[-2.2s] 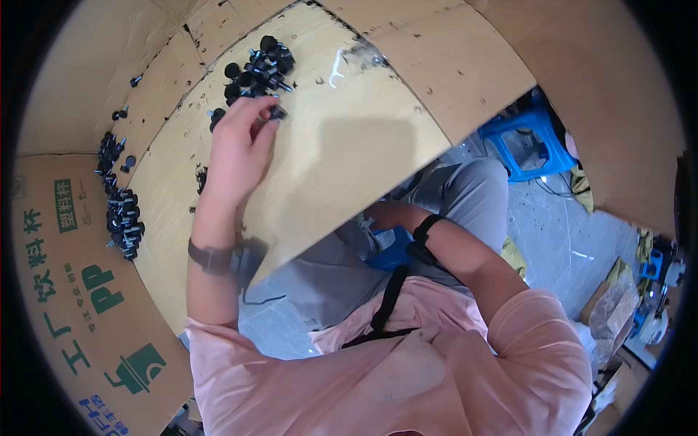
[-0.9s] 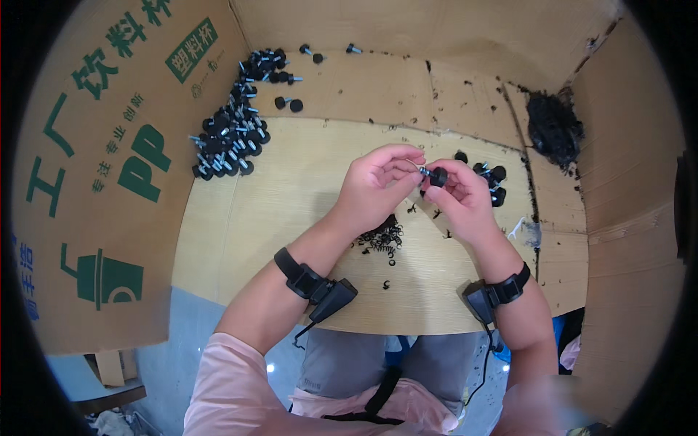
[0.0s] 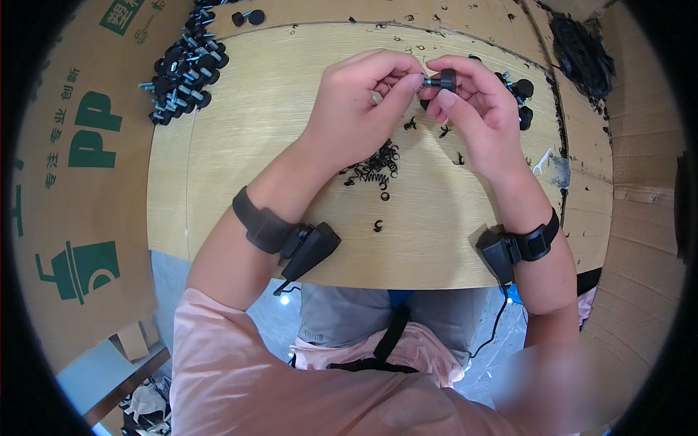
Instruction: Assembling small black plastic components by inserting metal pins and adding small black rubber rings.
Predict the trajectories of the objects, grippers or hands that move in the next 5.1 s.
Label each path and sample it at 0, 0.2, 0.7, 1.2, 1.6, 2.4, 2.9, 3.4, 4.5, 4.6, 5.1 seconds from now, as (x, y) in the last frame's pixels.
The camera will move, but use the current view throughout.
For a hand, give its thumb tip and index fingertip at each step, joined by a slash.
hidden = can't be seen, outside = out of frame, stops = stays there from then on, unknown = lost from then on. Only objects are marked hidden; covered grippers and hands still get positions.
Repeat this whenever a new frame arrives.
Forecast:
black knob with threaded metal pin: (445, 81) (449, 89) (451, 89) (443, 90) (432, 92) (425, 81) (435, 81) (428, 87) (430, 86) (429, 84) (438, 83)
left hand: (417, 83)/(420, 72) (416, 77)/(417, 74) (408, 88)/(407, 81) (414, 92)/(414, 96) (414, 87)/(419, 87) (396, 78)/(401, 61) (404, 83)/(407, 66) (397, 73)/(408, 71) (410, 97)/(411, 78) (412, 96)/(414, 77) (406, 81)/(409, 71)
right hand: (437, 95)/(429, 67) (443, 101)/(434, 76) (450, 104)/(446, 71) (442, 105)/(441, 78) (449, 105)/(437, 99) (438, 94)/(436, 63) (439, 99)/(437, 65) (433, 103)/(425, 72) (429, 105)/(426, 75) (426, 100)/(426, 71) (433, 93)/(432, 69)

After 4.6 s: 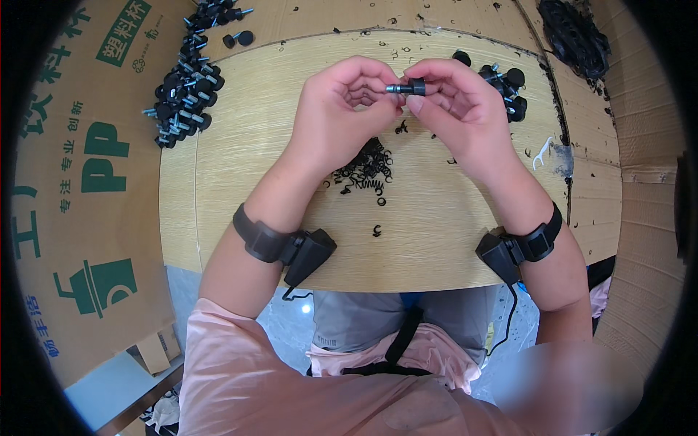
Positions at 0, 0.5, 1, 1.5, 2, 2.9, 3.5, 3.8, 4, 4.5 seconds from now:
black knob with threaded metal pin: (413, 87) (421, 85) (425, 82) (408, 93) (425, 86) (428, 80) (419, 89) (412, 94) stops
left hand: (398, 101)/(398, 82) (389, 87)/(392, 76) (381, 90)/(381, 91) (388, 76)/(389, 99) (406, 98)/(402, 101) (377, 99)/(382, 112) (389, 93)/(396, 90) (386, 91)/(393, 90) (386, 90)/(391, 91) (388, 96)/(392, 94)
right hand: (411, 103)/(408, 74) (417, 96)/(414, 72) (424, 94)/(420, 68) (417, 107)/(407, 81) (433, 76)/(427, 59) (433, 86)/(425, 62) (422, 103)/(415, 76) (417, 106)/(412, 79) stops

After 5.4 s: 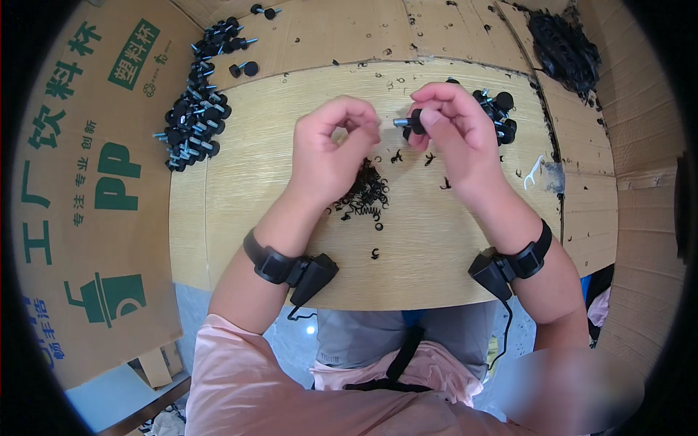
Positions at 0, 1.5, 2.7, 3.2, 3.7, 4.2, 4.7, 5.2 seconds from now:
black knob with threaded metal pin: (416, 121) (409, 127) (401, 124) (406, 127) (393, 133) (394, 134) (402, 135) (412, 137)
left hand: (375, 123)/(379, 123) (393, 134)/(392, 124) (385, 132)/(394, 142) (385, 136)/(395, 142) (384, 143)/(392, 144) (385, 145)/(386, 145) (390, 145)/(390, 147) (404, 132)/(399, 139)
right hand: (419, 118)/(414, 99) (402, 135)/(414, 120) (403, 131)/(408, 124) (401, 134)/(409, 130) (399, 134)/(409, 135) (399, 128)/(408, 134) (403, 123)/(414, 135) (409, 117)/(411, 127)

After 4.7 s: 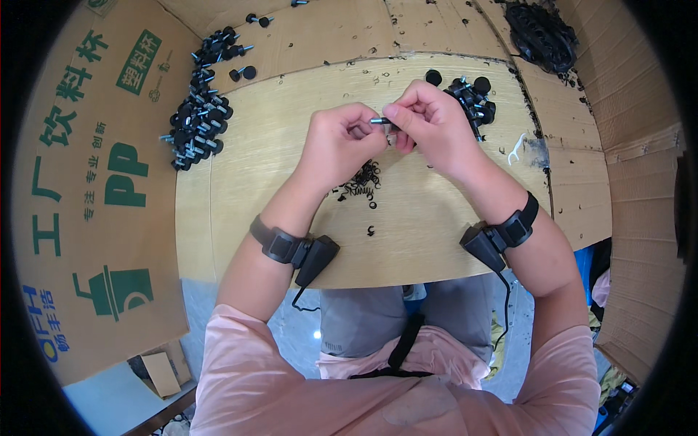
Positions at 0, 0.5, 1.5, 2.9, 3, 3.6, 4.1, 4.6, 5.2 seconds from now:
black knob with threaded metal pin: (387, 121) (396, 121) (397, 129) (476, 261) (467, 290) (520, 330) (517, 313) (489, 345) (483, 348)
thin black plastic strand: hidden hidden hidden (447, 284) (425, 293) (387, 320) (483, 338) (473, 348) (461, 357)
left hand: (377, 132)/(378, 133) (388, 117)/(385, 125) (382, 138)/(385, 144) (401, 273)/(405, 286) (384, 275)/(389, 287) (252, 325)/(258, 330) (304, 384)/(307, 383) (475, 350)/(482, 333) (468, 356)/(450, 361)
right hand: (387, 109)/(398, 120) (391, 103)/(395, 112) (393, 101)/(393, 113) (480, 261)/(472, 241) (470, 292)/(465, 275) (510, 339)/(521, 319) (507, 322)/(523, 305) (489, 358)/(497, 329) (476, 360)/(490, 335)

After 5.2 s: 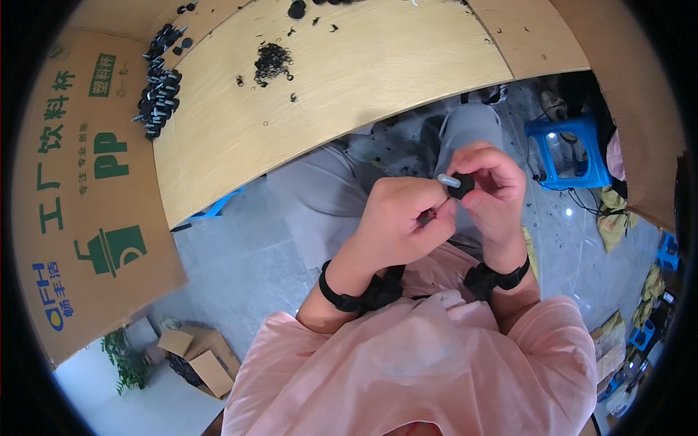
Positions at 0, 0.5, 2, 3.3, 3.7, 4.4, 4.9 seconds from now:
black knob with threaded metal pin: (459, 184) (426, 201) (450, 187) (403, 194) hidden hidden hidden
left hand: (447, 204)/(425, 214) (403, 174)/(398, 187) (279, 68)/(298, 40) (392, 195)/(388, 207) (378, 205)/(381, 210) (383, 170)/(381, 175) (403, 191)/(401, 194)
right hand: (457, 204)/(462, 166) (434, 197)/(422, 164) (452, 179)/(453, 171) (405, 207)/(405, 176) (406, 194)/(400, 175) (504, 163)/(503, 157) (505, 170)/(499, 165)

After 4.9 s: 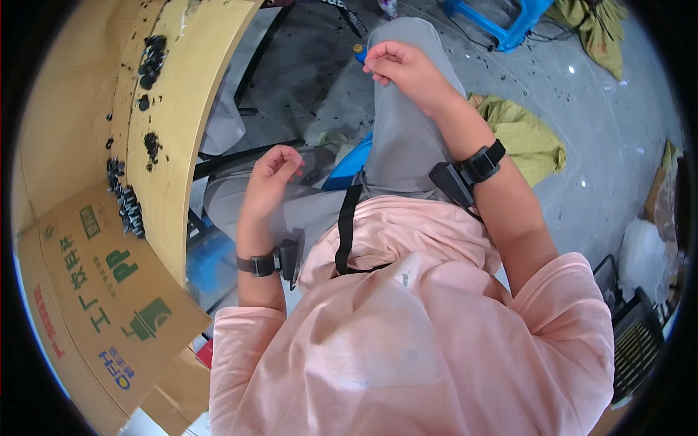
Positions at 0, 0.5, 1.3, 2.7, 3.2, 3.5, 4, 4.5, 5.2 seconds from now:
left hand: (296, 157)/(300, 159) (278, 187)/(277, 183) (276, 241)/(275, 237) (453, 236)/(458, 231) (397, 190)/(403, 186) (377, 191)/(382, 186) (388, 288)/(390, 283) (313, 338)/(310, 338) (170, 216)/(163, 212)
right hand: (369, 63)/(364, 63) (300, 115)/(298, 116) (315, 208)/(321, 205) (251, 56)/(254, 59) (259, 58)/(261, 54) (255, 53)/(250, 51) (277, 157)/(275, 151) (283, 330)/(280, 334) (95, 180)/(90, 182)

